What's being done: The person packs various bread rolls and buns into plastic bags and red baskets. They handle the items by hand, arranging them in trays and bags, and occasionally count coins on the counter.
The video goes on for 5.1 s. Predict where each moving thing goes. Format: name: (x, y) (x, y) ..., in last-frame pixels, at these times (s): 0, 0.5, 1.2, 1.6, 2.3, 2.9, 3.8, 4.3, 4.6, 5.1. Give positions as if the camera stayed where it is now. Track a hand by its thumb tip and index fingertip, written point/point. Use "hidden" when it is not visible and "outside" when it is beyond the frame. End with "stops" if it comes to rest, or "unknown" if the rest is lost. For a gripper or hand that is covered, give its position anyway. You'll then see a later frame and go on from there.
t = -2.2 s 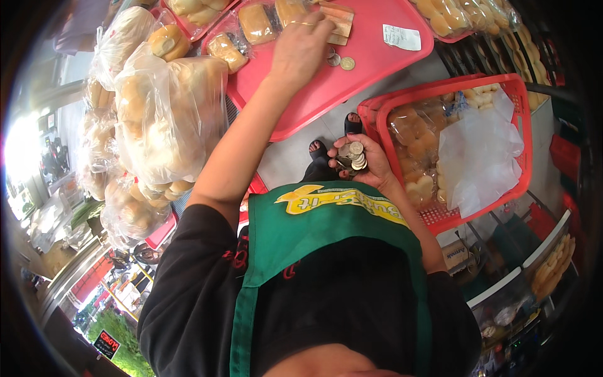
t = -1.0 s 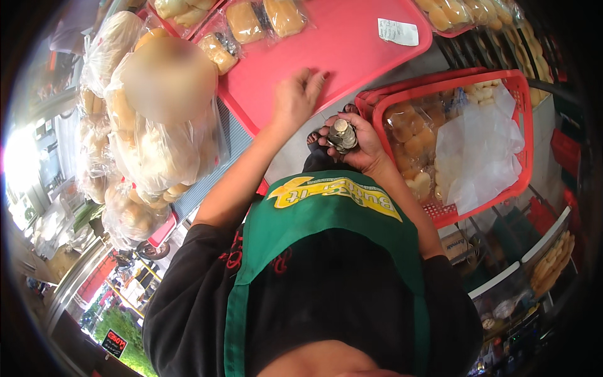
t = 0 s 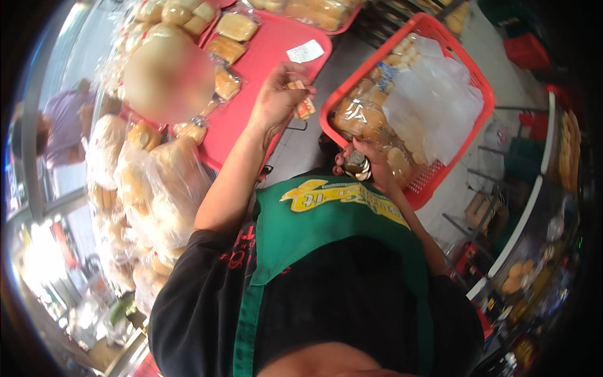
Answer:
orange banknote: (302, 100) (397, 173) (502, 221) (539, 165) (546, 65) hidden hidden hidden hidden hidden
handful of coins: (357, 164) (397, 229) (490, 235) (523, 177) (548, 75) hidden hidden hidden hidden hidden
left hand: (308, 94)/(307, 71) (399, 165)/(404, 151) (499, 215)/(500, 213) (537, 159)/(537, 158) (544, 60)/(543, 61) unknown
right hand: (358, 139)/(348, 151) (408, 209)/(398, 217) (499, 222)/(492, 224) (528, 169)/(524, 166) (548, 70)/(547, 69) unknown

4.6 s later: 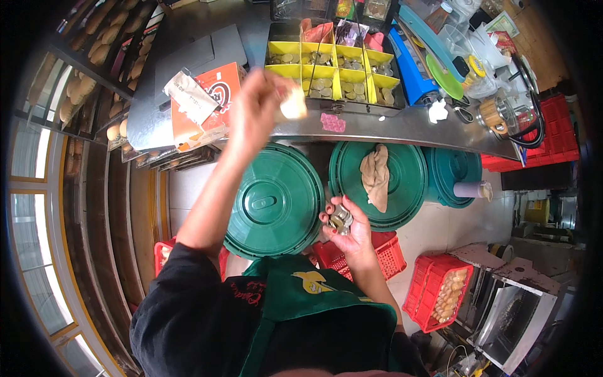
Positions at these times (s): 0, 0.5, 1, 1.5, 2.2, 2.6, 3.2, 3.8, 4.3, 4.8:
handful of coins: (340, 220) (357, 215) (364, 203) (353, 204) (366, 204) (380, 207) (372, 204) (364, 204) (364, 202) (370, 204)
left hand: (282, 94)/(285, 86) (291, 23)/(284, 24) (356, 209)/(370, 201) (344, 195)/(353, 189) (385, 97)/(390, 87) (381, 88)/(386, 80) (296, 41)/(291, 29) (355, 199)/(358, 191) (301, 61)/(296, 51) (360, 201)/(366, 191)
right hand: (347, 198)/(334, 200) (370, 195)/(359, 192) (374, 183)/(365, 176) (364, 183)/(355, 179) (383, 187)/(374, 184) (397, 193)/(389, 186) (390, 189)/(381, 183) (377, 185)/(369, 180) (381, 187)/(373, 180) (385, 187)/(377, 177)

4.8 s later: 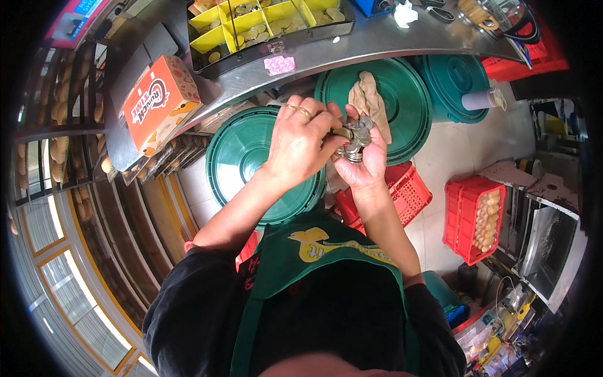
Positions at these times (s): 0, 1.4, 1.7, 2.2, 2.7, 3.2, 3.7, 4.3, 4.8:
handful of coins: (354, 139) (335, 133) (339, 116) hidden hidden hidden hidden hidden hidden
left hand: (337, 139)/(338, 126) (320, 111)/(341, 110) (331, 79)/(346, 87) outside outside (346, 137)/(355, 129) (351, 300)/(361, 302) (358, 362)/(359, 364) outside/(356, 376)
right hand: (368, 115)/(351, 107) (316, 118)/(316, 112) (347, 120)/(349, 113) (410, 166)/(408, 164) (420, 206)/(418, 203) (379, 251)/(385, 241) (367, 340)/(374, 334) outside outside

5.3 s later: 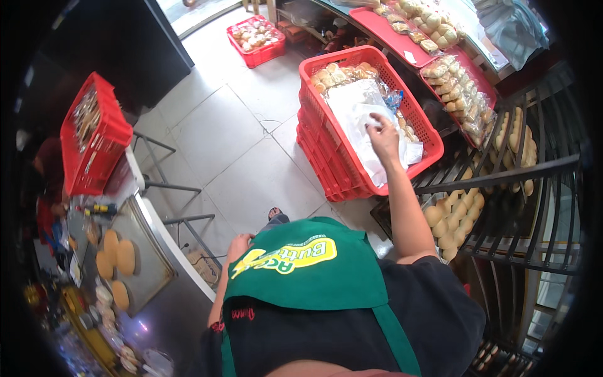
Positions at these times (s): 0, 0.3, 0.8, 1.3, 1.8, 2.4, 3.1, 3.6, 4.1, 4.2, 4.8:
white handwritten paper slip: (410, 57) (410, 57) (410, 57) (310, 77) (147, 160) (118, 254) (125, 269) (134, 272) (138, 279) (140, 280) (148, 285)
left hand: (252, 245)/(251, 236) (216, 185)/(215, 177) (217, 169)/(216, 168) (226, 145)/(224, 143) (169, 162)/(165, 159) (133, 255)/(129, 255) (142, 271)/(143, 272) (151, 282)/(151, 278) (154, 288)/(155, 283) (156, 288)/(157, 283) (161, 287)/(162, 285)
right hand: (368, 124)/(372, 114) (405, 76)/(413, 75) (418, 71)/(426, 76) (412, 47)/(419, 52) (170, 155)/(165, 156) (129, 236)/(131, 238) (134, 259)/(137, 259) (144, 262)/(140, 263) (148, 266)/(139, 267) (149, 267)/(140, 269) (149, 271)/(143, 272)

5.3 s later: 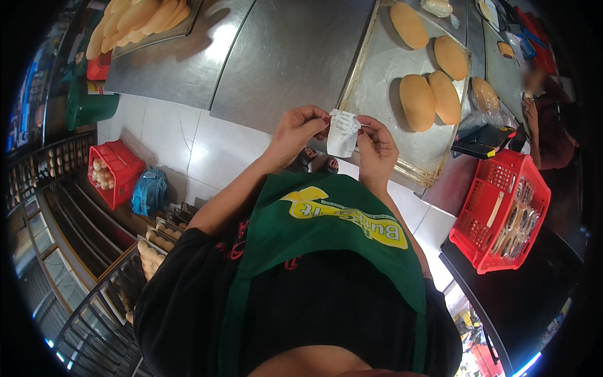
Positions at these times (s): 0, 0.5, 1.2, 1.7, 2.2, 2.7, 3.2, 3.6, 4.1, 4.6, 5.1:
white handwritten paper slip: (343, 133) (342, 134) (321, 115) (321, 115) (321, 115) (321, 115) (321, 115) hidden hidden hidden hidden
left hand: (325, 122)/(330, 122) (324, 130)/(326, 131) (313, 112)/(308, 108) (359, 210)/(364, 206) (315, 138)/(323, 132) (304, 135)/(310, 123) (343, 173)/(357, 173) (381, 238)/(389, 239) (406, 286)/(406, 285) (400, 345)/(399, 346) (390, 354)/(392, 356)
right hand: (360, 135)/(360, 119) (359, 136)/(360, 120) (382, 157)/(382, 145) (393, 213)/(399, 205) (354, 229)/(355, 225) (354, 225)/(355, 221) (350, 237)/(351, 233) (356, 265)/(355, 261) (373, 312)/(372, 311) outside outside

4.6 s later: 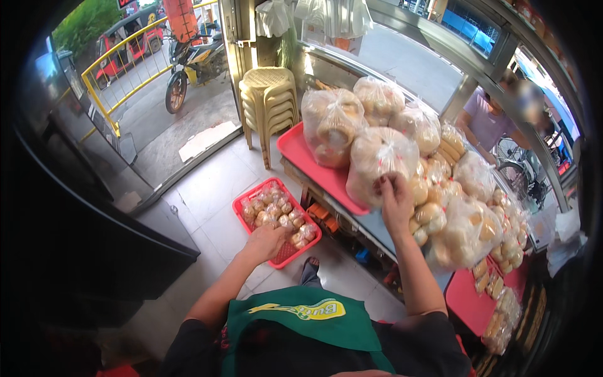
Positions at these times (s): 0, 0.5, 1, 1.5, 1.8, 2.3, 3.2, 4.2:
translucent white plastic bag: (347, 19) (347, 19) (352, 20) (359, 103) (337, 137) (320, 264) (431, 374) outside
left hand: (281, 241)/(283, 231) (306, 166)/(302, 153) (305, 168)/(303, 156) (306, 157)/(300, 136) (293, 137)/(297, 128) (327, 243)/(339, 239) (466, 333)/(470, 334) outside
right hand: (382, 180)/(380, 183) (374, 38)/(382, 38) (345, 34)/(350, 33) (312, 102)/(313, 100) (294, 166)/(298, 147) (322, 288)/(326, 275) outside outside

